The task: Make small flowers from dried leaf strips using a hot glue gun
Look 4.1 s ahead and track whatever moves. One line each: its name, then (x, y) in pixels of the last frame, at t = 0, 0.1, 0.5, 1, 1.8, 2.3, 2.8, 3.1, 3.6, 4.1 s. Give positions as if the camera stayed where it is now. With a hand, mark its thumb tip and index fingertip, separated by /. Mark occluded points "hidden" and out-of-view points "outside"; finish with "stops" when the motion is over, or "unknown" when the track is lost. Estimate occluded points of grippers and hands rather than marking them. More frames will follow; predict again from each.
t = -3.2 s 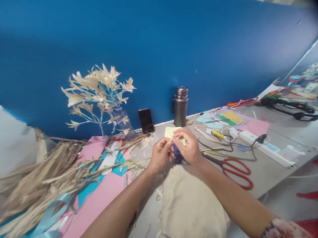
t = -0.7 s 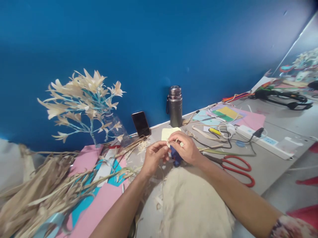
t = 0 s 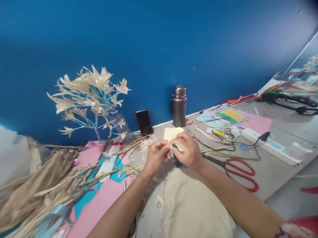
blue hot glue gun: (177, 160) (177, 160) (177, 160) (177, 160) (177, 160) (180, 156) (181, 154) (198, 132) (191, 139) (193, 140)
small dried leaf flower: (171, 145) (171, 144) (170, 143) (171, 144) (170, 144) (166, 142) (167, 148) (168, 145) (163, 140) (167, 142)
left hand: (172, 144)/(171, 147) (172, 145)/(171, 148) (170, 144)/(171, 150) (171, 144)/(173, 149) (171, 145)/(172, 150) (167, 142)/(169, 146) (169, 146)/(166, 150) (168, 145)/(166, 149) (164, 140)/(165, 145) (168, 143)/(168, 148)
right hand: (174, 145)/(171, 144) (174, 144)/(171, 145) (173, 143)/(172, 146) (174, 143)/(174, 146) (173, 144)/(173, 146) (185, 151)/(185, 150) (186, 158)/(185, 153) (197, 135)/(191, 135) (193, 143)/(186, 145) (195, 145)/(187, 148)

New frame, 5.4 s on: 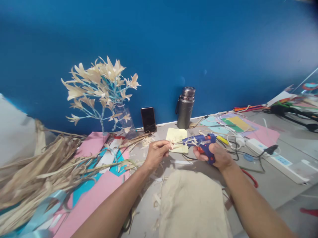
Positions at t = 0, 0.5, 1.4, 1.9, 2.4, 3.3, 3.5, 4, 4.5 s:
blue hot glue gun: (203, 143) (183, 151) (186, 162) stops
small dried leaf flower: (172, 144) (170, 142) (174, 145) (176, 147) (176, 141) (173, 128) (172, 139) (175, 151) (174, 152)
left hand: (172, 145)/(172, 150) (172, 143)/(172, 148) (176, 146)/(176, 149) (181, 149)/(179, 154) (177, 143)/(175, 144) (177, 134)/(172, 134) (175, 144)/(169, 143) (175, 153)/(173, 154) (174, 155)/(174, 156)
right hand: (211, 146)/(195, 149) (183, 156)/(182, 152) (174, 146)/(179, 145) (177, 150)/(181, 148) (179, 145)/(181, 146) (171, 156)/(170, 160) (172, 154)/(175, 162) (177, 152)/(176, 150) (177, 151)/(177, 154)

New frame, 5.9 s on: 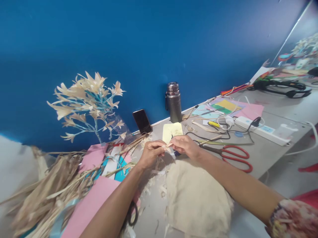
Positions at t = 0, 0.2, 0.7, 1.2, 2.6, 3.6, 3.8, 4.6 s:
small dried leaf flower: (167, 147) (169, 148) (163, 148) (167, 150) (107, 98) hidden hidden (115, 183)
large pink paper sheet: (97, 204) (97, 204) (97, 204) (97, 204) (97, 204) (111, 197) (105, 204) (104, 203)
left hand: (169, 148)/(168, 150) (170, 150)/(169, 151) (166, 147)/(165, 149) (170, 152)/(169, 156) (117, 104)/(120, 101) outside unknown
right hand: (171, 140)/(171, 148) (169, 145)/(171, 150) (175, 135)/(175, 140) (169, 146)/(169, 149) (129, 228)/(126, 222) (126, 188)/(130, 188) (116, 196)/(125, 198) (159, 140)/(158, 142)

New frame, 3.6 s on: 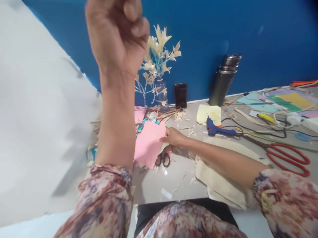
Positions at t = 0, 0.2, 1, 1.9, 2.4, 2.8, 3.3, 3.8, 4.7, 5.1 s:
small dried leaf flower: hidden hidden (163, 130) (164, 132) (165, 126) (182, 126) (191, 123) (190, 125) (185, 129) (186, 129)
pale dried leaf petal: hidden hidden hidden (184, 111) (182, 122) (191, 135) (199, 134) (200, 136) (194, 138) (194, 140)
right hand: (161, 141)/(165, 142) (156, 143)/(161, 146) (195, 114)/(193, 116) (187, 114)/(185, 114) (188, 121)/(188, 120) (196, 134)/(196, 131) (204, 134)/(205, 140) (206, 137)/(205, 140) (201, 141)/(198, 141) (199, 137)/(198, 143)

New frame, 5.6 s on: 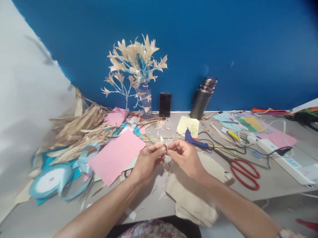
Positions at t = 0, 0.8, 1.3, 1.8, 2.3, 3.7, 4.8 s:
blue hot glue gun: (194, 141) (191, 139) (202, 128) (205, 126) (202, 128) (189, 139) (189, 139)
small dried leaf flower: (163, 142) (170, 123) (177, 128) (179, 123) (178, 124) (185, 122) (180, 126)
left hand: (169, 148)/(167, 151) (175, 127)/(171, 129) (179, 130)/(176, 130) (181, 125)/(177, 129) (181, 125)/(178, 130) (187, 124)/(183, 124) (184, 126)/(181, 128)
right hand: (166, 151)/(170, 151) (195, 141)/(197, 138) (201, 133)/(200, 134) (207, 129)/(200, 134) (200, 132)/(196, 137) (190, 126)/(183, 125) (185, 137)/(187, 142)

